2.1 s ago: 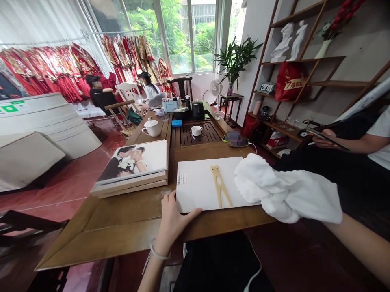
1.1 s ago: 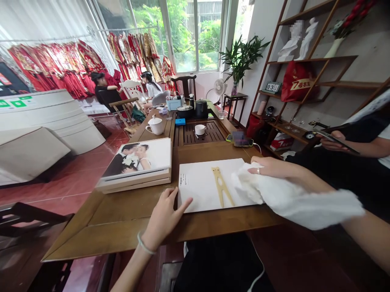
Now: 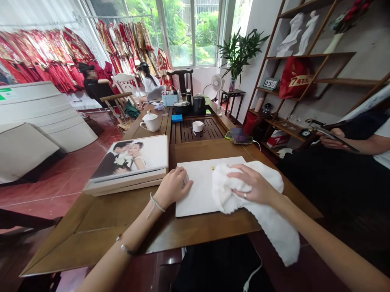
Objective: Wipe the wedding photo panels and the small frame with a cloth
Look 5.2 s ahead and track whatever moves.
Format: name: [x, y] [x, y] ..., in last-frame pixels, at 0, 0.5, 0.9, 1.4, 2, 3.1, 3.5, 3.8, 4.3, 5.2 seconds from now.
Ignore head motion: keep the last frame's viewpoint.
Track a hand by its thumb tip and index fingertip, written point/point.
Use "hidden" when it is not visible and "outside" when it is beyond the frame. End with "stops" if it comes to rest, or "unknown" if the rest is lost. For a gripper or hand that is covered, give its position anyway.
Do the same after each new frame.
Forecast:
white cloth: [256, 201] [256, 188] [266, 203] [258, 192] [244, 201] [226, 205] [233, 196] [219, 192] [227, 210] [230, 201]
left hand: [191, 181]/[188, 176] [191, 181]/[188, 175] [191, 181]/[189, 174] [191, 181]/[189, 174] [191, 181]/[189, 174] [184, 172]/[188, 166] [185, 178]/[186, 168] [184, 172]/[183, 162] [183, 173]/[187, 168] unknown
right hand: [233, 188]/[227, 178] [231, 162]/[228, 153] [239, 184]/[235, 176] [235, 163]/[233, 156] [217, 199]/[208, 193] [199, 203]/[190, 193] [207, 177]/[202, 169] [193, 171]/[186, 161] [201, 211]/[190, 202] [203, 187]/[195, 179]

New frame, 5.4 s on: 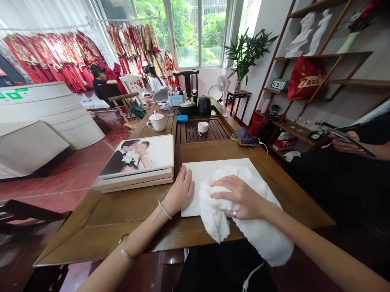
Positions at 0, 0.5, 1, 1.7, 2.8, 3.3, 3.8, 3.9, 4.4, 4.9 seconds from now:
white cloth: [244, 209] [262, 195] [277, 209] [257, 192] [237, 187] [222, 194] [246, 216] [256, 216] [252, 198] [272, 205]
right hand: [223, 206]/[212, 199] [240, 165]/[236, 158] [256, 193]/[249, 185] [232, 160]/[229, 153] [232, 166]/[232, 161] [206, 183]/[205, 164] [230, 203]/[226, 199] [242, 200]/[237, 197] [231, 185]/[221, 178] [248, 188]/[250, 188]

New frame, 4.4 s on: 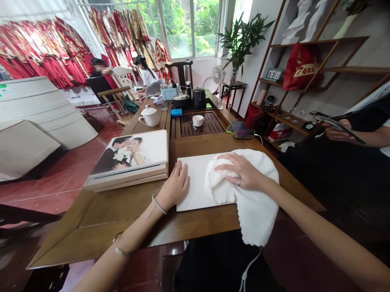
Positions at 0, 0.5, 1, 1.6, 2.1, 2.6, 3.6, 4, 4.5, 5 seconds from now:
white cloth: [247, 190] [266, 195] [264, 184] [263, 189] [237, 183] [254, 204] [226, 206] [205, 191] [235, 220] [219, 188]
left hand: [188, 178]/[187, 166] [188, 177]/[187, 166] [188, 177]/[187, 166] [188, 177]/[187, 166] [188, 178]/[188, 166] [188, 177]/[188, 166] [182, 170]/[182, 159] [180, 163]/[173, 156] [190, 175]/[186, 164] [191, 178]/[187, 166]
right hand: [226, 178]/[216, 172] [243, 180]/[245, 180] [234, 168]/[245, 169] [240, 161]/[249, 163] [226, 168]/[227, 152] [241, 188]/[233, 174] [205, 193]/[192, 180] [184, 176]/[180, 161] [217, 214]/[200, 193] [205, 166]/[202, 151]

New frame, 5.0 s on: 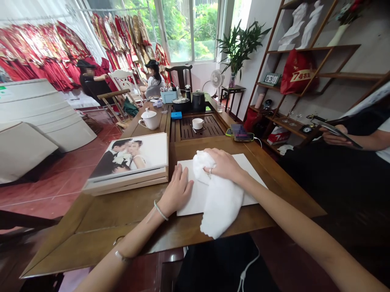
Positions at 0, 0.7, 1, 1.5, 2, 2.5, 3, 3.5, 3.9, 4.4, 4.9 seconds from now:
white cloth: [219, 191] [245, 195] [231, 182] [238, 210] [250, 184] [272, 212] [258, 185] [269, 209] [254, 187] [229, 198] [228, 193]
right hand: [206, 170]/[202, 155] [236, 170]/[233, 155] [218, 161]/[217, 148] [218, 193]/[207, 176] [238, 161]/[234, 148] [256, 187]/[248, 171] [239, 164]/[233, 152] [248, 194]/[236, 178] [235, 165]/[231, 151] [202, 188]/[190, 172] [205, 177]/[197, 162]

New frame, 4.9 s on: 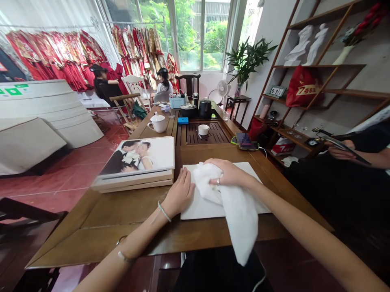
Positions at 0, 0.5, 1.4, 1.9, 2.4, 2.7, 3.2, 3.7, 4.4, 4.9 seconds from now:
white cloth: [232, 200] [220, 202] [255, 212] [249, 202] [273, 213] [261, 198] [281, 222] [263, 201] [278, 212] [249, 207]
left hand: [192, 184]/[192, 172] [186, 177]/[190, 166] [198, 188]/[194, 175] stops
right hand: [210, 182]/[202, 167] [196, 187]/[185, 173] [238, 195]/[221, 183] [225, 183]/[213, 171] [252, 190]/[240, 175] [241, 174]/[233, 162] [259, 200]/[242, 185] [241, 176]/[235, 163] [254, 186]/[246, 172] [226, 183]/[219, 168]

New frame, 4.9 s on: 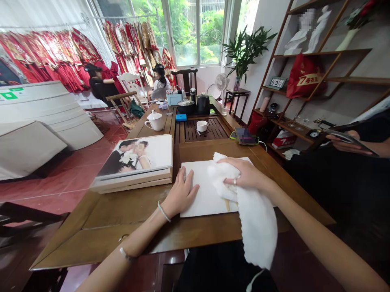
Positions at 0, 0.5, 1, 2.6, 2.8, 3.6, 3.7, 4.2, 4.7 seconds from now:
white cloth: [249, 203] [274, 206] [253, 203] [222, 193] [220, 195] [234, 203] [232, 201] [228, 207] [241, 202]
right hand: [225, 179]/[217, 164] [252, 182]/[244, 167] [227, 182]/[221, 166] [200, 173]/[193, 161] [193, 179]/[185, 167] [212, 183]/[201, 166] [210, 180]/[200, 164] [202, 193]/[191, 178] [221, 185]/[209, 170]

